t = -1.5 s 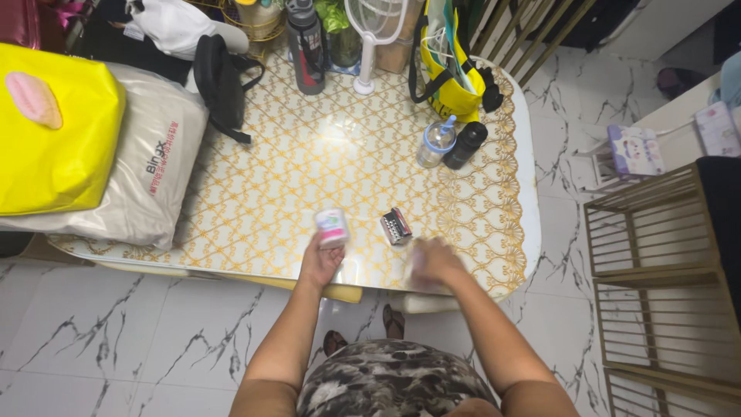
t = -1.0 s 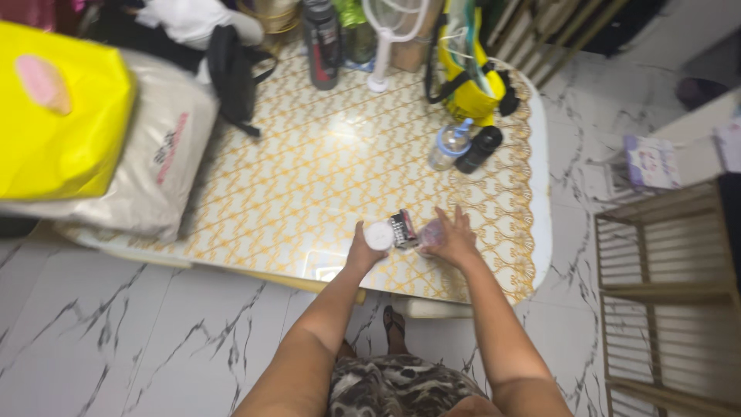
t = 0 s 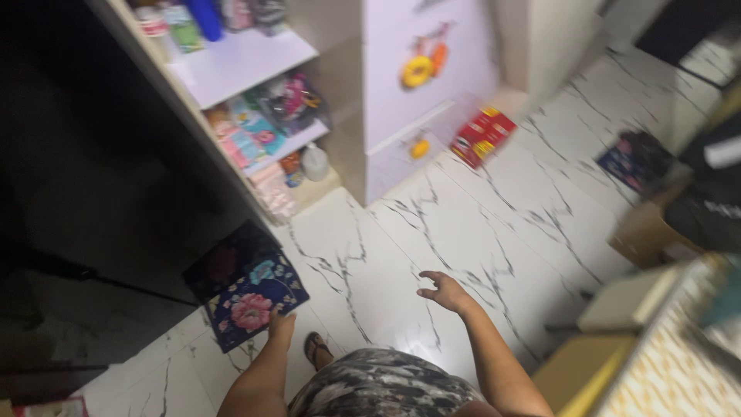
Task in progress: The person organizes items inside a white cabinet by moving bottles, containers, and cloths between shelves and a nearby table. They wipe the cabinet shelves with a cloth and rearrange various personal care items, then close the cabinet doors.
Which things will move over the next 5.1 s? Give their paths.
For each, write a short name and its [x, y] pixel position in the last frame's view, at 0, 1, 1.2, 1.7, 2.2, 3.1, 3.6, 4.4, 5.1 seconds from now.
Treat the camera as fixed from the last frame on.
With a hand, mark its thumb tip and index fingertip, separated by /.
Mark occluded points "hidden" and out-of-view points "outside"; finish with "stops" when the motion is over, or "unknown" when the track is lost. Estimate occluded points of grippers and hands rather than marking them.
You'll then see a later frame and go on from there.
clear stacked organizer with grey handle: [270, 15] [270, 15] [270, 15] [270, 15] [291, 22] [273, 32] [289, 38] [427, 109] outside
left hand: [305, 306]/[275, 297] [263, 227]/[261, 225] [270, 196]/[269, 194] [276, 81]/[278, 78] [288, 40]/[290, 47] [252, 53]/[253, 67] [271, 49]/[293, 59] [401, 114]/[410, 118] [680, 376]/[677, 410]
right hand: [420, 294]/[422, 277] [325, 204]/[325, 188] [320, 161]/[322, 142] [327, 131]/[328, 124] [343, 127]/[345, 122] [302, 19]/[305, 29] [314, 31]/[310, 47] [453, 134]/[446, 135] outside

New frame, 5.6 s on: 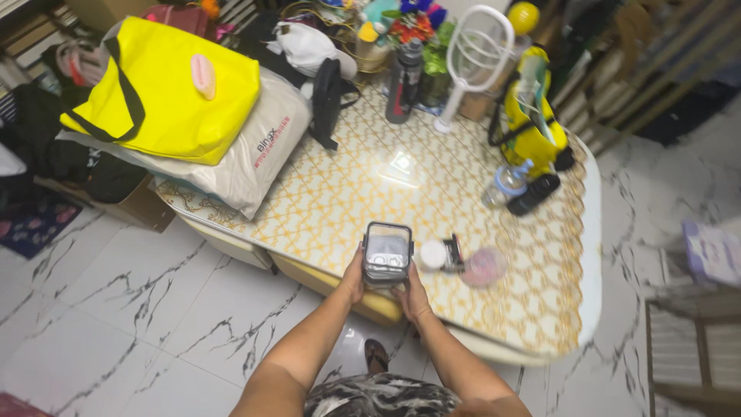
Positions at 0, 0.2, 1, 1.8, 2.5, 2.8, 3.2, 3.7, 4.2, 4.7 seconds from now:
clear stacked organizer with grey handle: [387, 255] [390, 229] [356, 240] hidden hidden hidden hidden hidden hidden hidden
left hand: [359, 242]/[377, 244] [356, 221]/[369, 223] outside outside unknown
right hand: [412, 263]/[404, 252] [416, 235]/[407, 227] [324, 257]/[315, 256] outside unknown

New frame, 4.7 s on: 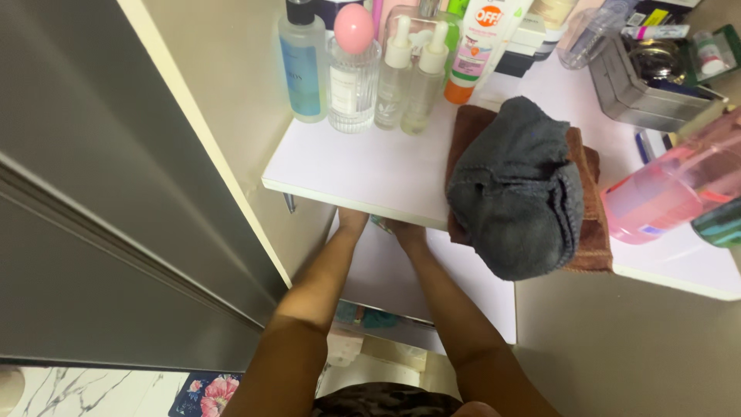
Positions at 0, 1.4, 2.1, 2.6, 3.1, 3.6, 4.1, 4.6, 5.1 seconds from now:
green and purple carton: [381, 222] [457, 239] stops
red and white FRAGILE tape roll: hidden [369, 225] [376, 273] [444, 353] [449, 345] [435, 363] [393, 406] outside [330, 410]
white roll with black dashes: hidden [373, 204] [400, 232] [419, 310] [365, 398] stops
shiny clear tape roll stack: hidden [365, 247] [370, 295] [424, 372] [427, 362] [408, 372] [393, 371] [371, 384] [352, 395]
left hand: [370, 187]/[364, 178] [386, 248]/[356, 231] [372, 300]/[367, 266] [398, 351]/[398, 292] [428, 351]/[422, 297] [406, 316]/[416, 314] [384, 346]/[400, 353] [338, 368]/[350, 361] [322, 368]/[336, 372]
right hand: [382, 217]/[399, 193] [448, 279]/[463, 267] [358, 300]/[387, 270] [414, 364]/[463, 330] [417, 345]/[448, 325] [406, 369]/[427, 343] outside/[432, 364] outside/[377, 384] outside/[350, 387]

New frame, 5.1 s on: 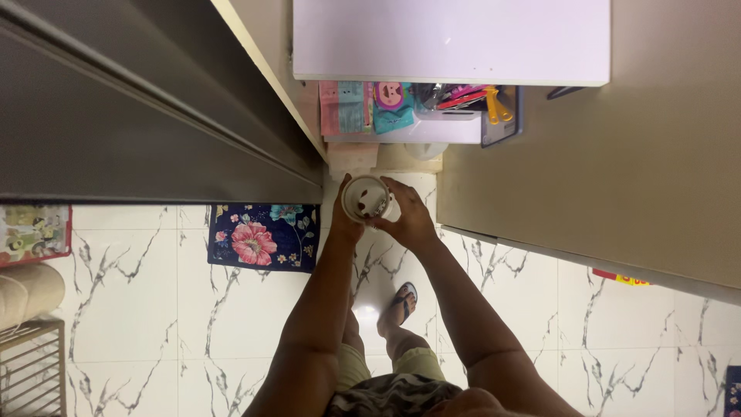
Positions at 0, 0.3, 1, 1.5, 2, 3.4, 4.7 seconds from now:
red and white FRAGILE tape roll: [366, 199] [348, 205] [342, 236] [342, 246] [335, 266] [433, 257] [731, 409]
white roll with black dashes: [391, 209] [391, 209] [391, 209] [388, 201] [403, 206] [493, 369] outside
shiny clear tape roll stack: [383, 191] [374, 203] [360, 224] [359, 234] [354, 255] hidden [686, 405]
left hand: [344, 179]/[360, 182] [336, 186]/[349, 182] [331, 223]/[334, 214] [333, 226]/[347, 223] [330, 243]/[342, 241] [432, 211]/[448, 215] [671, 346]/[678, 354]
right hand: [368, 224]/[382, 176] [387, 194]/[389, 169] [381, 211]/[399, 209] [381, 211]/[390, 210] [392, 227]/[402, 204] [435, 267]/[455, 229] outside

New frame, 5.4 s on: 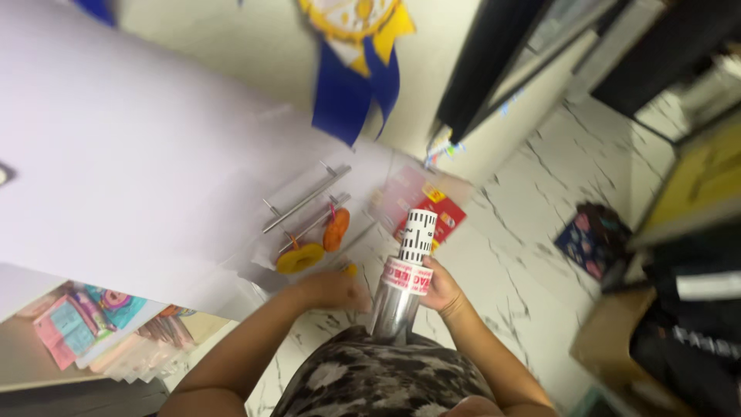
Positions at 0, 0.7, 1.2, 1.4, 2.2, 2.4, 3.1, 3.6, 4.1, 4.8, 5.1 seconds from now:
red and white FRAGILE tape roll: [406, 277] [531, 251] [564, 291] [554, 346] [467, 355] [479, 345] [206, 175] outside hidden outside outside
white roll with black dashes: [418, 236] [542, 213] [544, 251] [527, 307] [438, 318] [427, 291] [196, 101] [57, 49] outside [15, 0] [23, 10]
shiny clear tape roll stack: [394, 314] [557, 291] [598, 333] [613, 396] [518, 398] [482, 361] [208, 216] [93, 146] [58, 116] [81, 117] [95, 113]
white cabinet door with metal handle: [150, 174] [261, 138] [263, 254] [188, 311] [39, 375] stops
left hand: [367, 301]/[361, 294] [429, 174]/[406, 172] [390, 328]/[382, 330] [320, 397]/[298, 379] [439, 345]/[399, 321] [415, 306]/[363, 294] [240, 210]/[168, 197] [208, 147]/[119, 128] [179, 125]/[76, 98] [195, 154]/[113, 169] [188, 139]/[107, 158]
right hand: [427, 256]/[400, 251] [515, 227]/[485, 234] [489, 251]/[471, 256] [463, 286]/[445, 301] [386, 281]/[371, 293] [374, 266]/[350, 265] [209, 108]/[188, 96] [168, 74]/[144, 57] [136, 65]/[102, 29] [125, 64]/[99, 30] [117, 65]/[88, 35]

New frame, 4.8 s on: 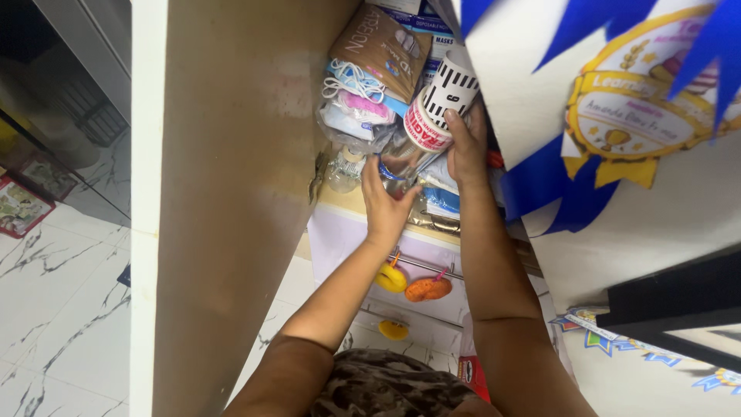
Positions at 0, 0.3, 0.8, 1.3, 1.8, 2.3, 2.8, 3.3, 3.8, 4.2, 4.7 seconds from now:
red and white FRAGILE tape roll: [427, 127] [435, 136] [442, 149] [443, 131] [452, 139] [456, 264] outside outside hidden hidden hidden
white roll with black dashes: [450, 88] [448, 93] [447, 90] [448, 94] [442, 105] [441, 117] [400, 141] hidden hidden hidden hidden
shiny clear tape roll stack: [403, 158] [410, 158] [417, 165] [415, 156] [413, 156] [410, 184] [369, 411] [369, 411] hidden hidden hidden
white cabinet door with metal handle: [226, 185] [226, 185] [226, 185] [226, 185] [226, 185] [226, 185] [176, 275] [360, 269] [426, 203] [447, 183] [437, 147]
left hand: [420, 190]/[374, 156] [427, 178]/[378, 147] [433, 186]/[392, 152] [425, 171]/[389, 150] [426, 174]/[382, 141] [413, 200]/[371, 160] [175, 336]/[67, 334] [367, 374]/[356, 323] [459, 362]/[472, 296] [481, 314]/[494, 259] [267, 261]/[246, 242]
right hand: [449, 116]/[459, 87] [444, 113]/[450, 85] [442, 108]/[450, 86] [438, 116]/[454, 80] [413, 145]/[466, 94] [407, 155]/[466, 105] [357, 270]/[362, 247] [360, 342]/[335, 334] [458, 304]/[448, 287] [491, 287]/[459, 266] [487, 242]/[473, 236]

